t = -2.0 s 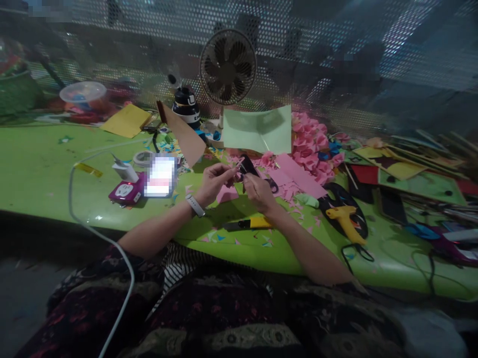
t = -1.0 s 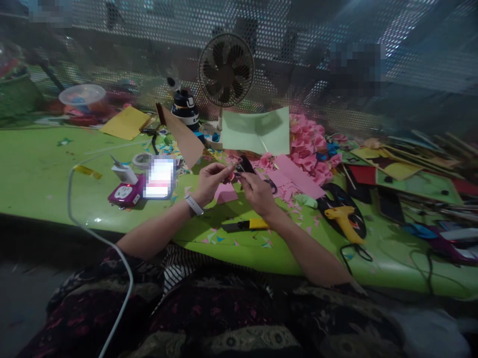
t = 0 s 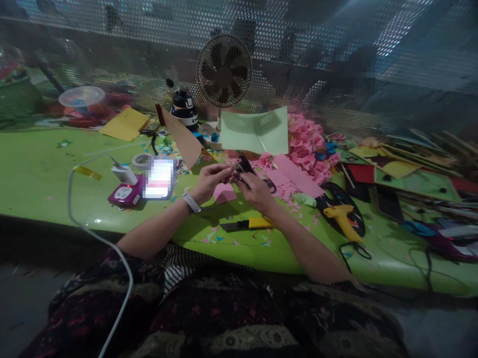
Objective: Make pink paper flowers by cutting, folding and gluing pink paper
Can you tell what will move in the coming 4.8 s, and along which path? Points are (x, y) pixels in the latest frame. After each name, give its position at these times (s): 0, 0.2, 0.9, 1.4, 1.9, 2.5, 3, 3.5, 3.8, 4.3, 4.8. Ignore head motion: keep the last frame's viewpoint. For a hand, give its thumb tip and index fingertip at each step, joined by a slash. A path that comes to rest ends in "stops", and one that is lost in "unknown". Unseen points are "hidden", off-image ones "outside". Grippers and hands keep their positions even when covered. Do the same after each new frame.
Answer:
small pink paper flower: (235, 172) (235, 172) (235, 173) (235, 173) (232, 172) (237, 176) (237, 180) (243, 181) (242, 179) (239, 173) (240, 175)
thin blue pen: (241, 176) (242, 175) (242, 175) (242, 175) (241, 176) (248, 173) (250, 177) (253, 173) (255, 172) (248, 175) (246, 177)
left hand: (233, 169)/(231, 171) (233, 169)/(229, 174) (235, 170)/(232, 171) (236, 171)/(233, 171) (231, 165)/(228, 168) (235, 171)/(234, 175) (235, 173)/(233, 178) (244, 184)/(243, 183) (239, 179)/(239, 179) (236, 171)/(237, 170) (237, 177)/(238, 174)
right hand: (234, 182)/(231, 174) (236, 181)/(232, 173) (239, 178)/(234, 176) (238, 179)/(234, 176) (237, 180)/(233, 177) (246, 172)/(246, 170) (240, 182)/(243, 183) (242, 172)/(247, 176) (244, 171)/(249, 175) (245, 171)/(245, 184) (241, 175)/(241, 187)

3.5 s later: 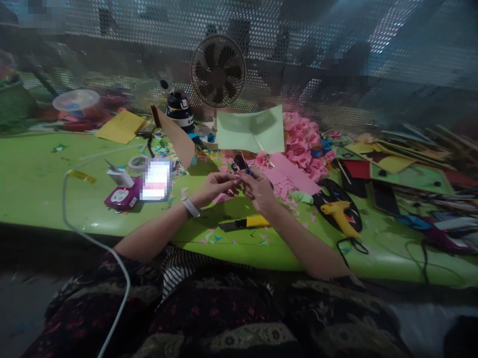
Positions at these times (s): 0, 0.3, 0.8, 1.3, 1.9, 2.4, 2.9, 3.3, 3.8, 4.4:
small pink paper flower: (239, 180) (238, 178) (235, 173) (236, 175) (236, 175) (236, 175) (237, 175) (236, 175) (233, 173) (232, 172)
thin blue pen: (249, 172) (251, 171) (244, 174) (242, 177) (242, 176) (244, 179) (242, 177) stops
left hand: (240, 183)/(240, 182) (235, 179)/(236, 178) (232, 171)/(233, 170) (233, 176)/(234, 173) (233, 175)/(233, 173) (234, 178)/(235, 172) (233, 177)/(233, 175) (233, 175)/(232, 175) (232, 173)/(230, 171) (232, 172)/(226, 175)
right hand: (237, 172)/(243, 176) (240, 171)/(245, 174) (241, 170)/(242, 184) (237, 175)/(238, 186) (237, 174)/(239, 186) (240, 171)/(244, 183) (238, 173)/(240, 185) (236, 176)/(238, 186) (235, 176)/(234, 179) (231, 180)/(230, 177)

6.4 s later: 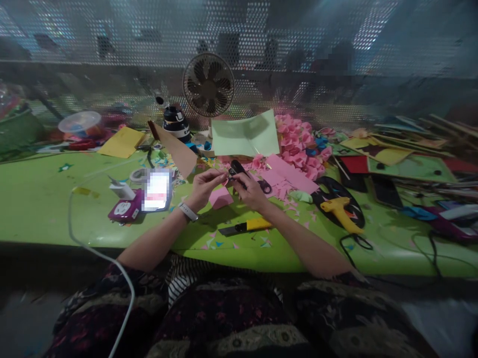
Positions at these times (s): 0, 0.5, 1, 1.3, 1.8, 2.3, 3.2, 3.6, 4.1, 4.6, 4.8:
small pink paper flower: (226, 178) (226, 180) (232, 181) (236, 183) (235, 183) (225, 181) (223, 179) (229, 179) (232, 180) stops
thin blue pen: (235, 178) (235, 179) (263, 170) (264, 173) hidden hidden (271, 185) stops
left hand: (226, 177)/(225, 176) (222, 173)/(219, 174) (225, 176)/(224, 175) (233, 184)/(233, 181) (236, 188)/(237, 188) (223, 180)/(224, 180) (215, 181)/(220, 174) (221, 182)/(219, 183) (227, 183)/(224, 183) (232, 189)/(230, 183) (233, 185)/(229, 185)
right hand: (230, 181)/(228, 182) (229, 183)/(228, 183) (257, 173)/(257, 176) (259, 175)/(259, 177) (239, 187)/(237, 184) (244, 194)/(242, 198) (242, 198)/(239, 202) (243, 198)/(240, 202) (244, 178)/(241, 169) (243, 179)/(241, 181) (240, 179)/(242, 180)

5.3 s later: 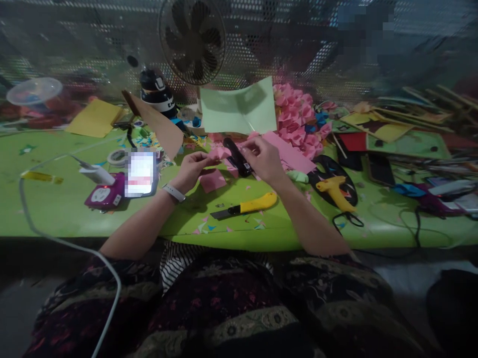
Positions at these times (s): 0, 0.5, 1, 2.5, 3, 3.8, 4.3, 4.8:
small pink paper flower: (220, 153) (217, 154) (219, 155) (230, 158) stops
left hand: (218, 158)/(211, 162) (216, 159)/(212, 161) (217, 160)/(212, 162) (228, 165)/(229, 164) stops
right hand: (241, 152)/(239, 152) (235, 180)/(228, 180) (236, 182)/(229, 182) (235, 156)/(229, 156) (235, 156)/(230, 158) (236, 158)/(231, 158) (235, 158)/(235, 152) (236, 156)/(233, 154)

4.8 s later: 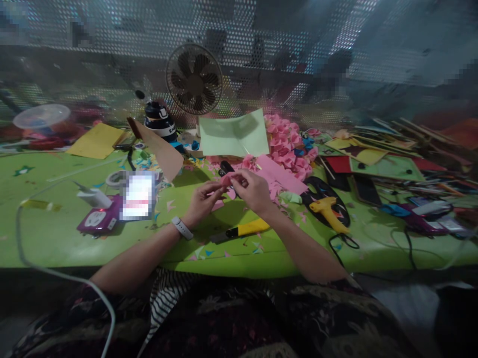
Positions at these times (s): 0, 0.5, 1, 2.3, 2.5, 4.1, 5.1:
yellow hot glue gun: (326, 208) (326, 208) (326, 208) (331, 207) (337, 206) (246, 193) (245, 193)
small pink paper flower: (229, 179) (231, 178) (225, 181) (226, 183) (226, 184) (220, 183) (222, 184)
left hand: (226, 190)/(228, 188) (227, 192)/(228, 189) (221, 184)/(218, 185) (222, 185)/(216, 190) (221, 185)/(217, 189) stops
right hand: (232, 179)/(230, 177) (231, 179)/(232, 175) (251, 176)/(251, 179) (328, 213)/(341, 203) (329, 212)/(339, 206) (237, 204)/(242, 201) (236, 205)/(243, 204)

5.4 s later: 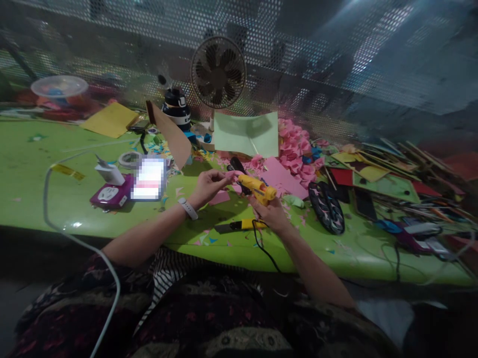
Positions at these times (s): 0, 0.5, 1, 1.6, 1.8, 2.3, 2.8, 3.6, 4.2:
yellow hot glue gun: (258, 188) (286, 193) (336, 206) (329, 206) (332, 209) stops
small pink paper flower: (234, 177) (233, 175) (234, 176) (229, 171) (229, 169) (230, 167) (236, 175) stops
left hand: (236, 177)/(230, 184) (232, 174)/(226, 180) (233, 176)/(226, 180) (229, 173)/(224, 176) (227, 171)/(222, 175) (228, 171)/(224, 173) (233, 177)/(230, 180) (237, 183)/(231, 181) (236, 183)/(230, 178)
right hand: (245, 199)/(251, 200) (269, 204)/(275, 198) (322, 212)/(334, 212) (329, 205)/(330, 204) (287, 197)/(283, 196) (244, 197)/(243, 197) (239, 182)/(242, 184) stops

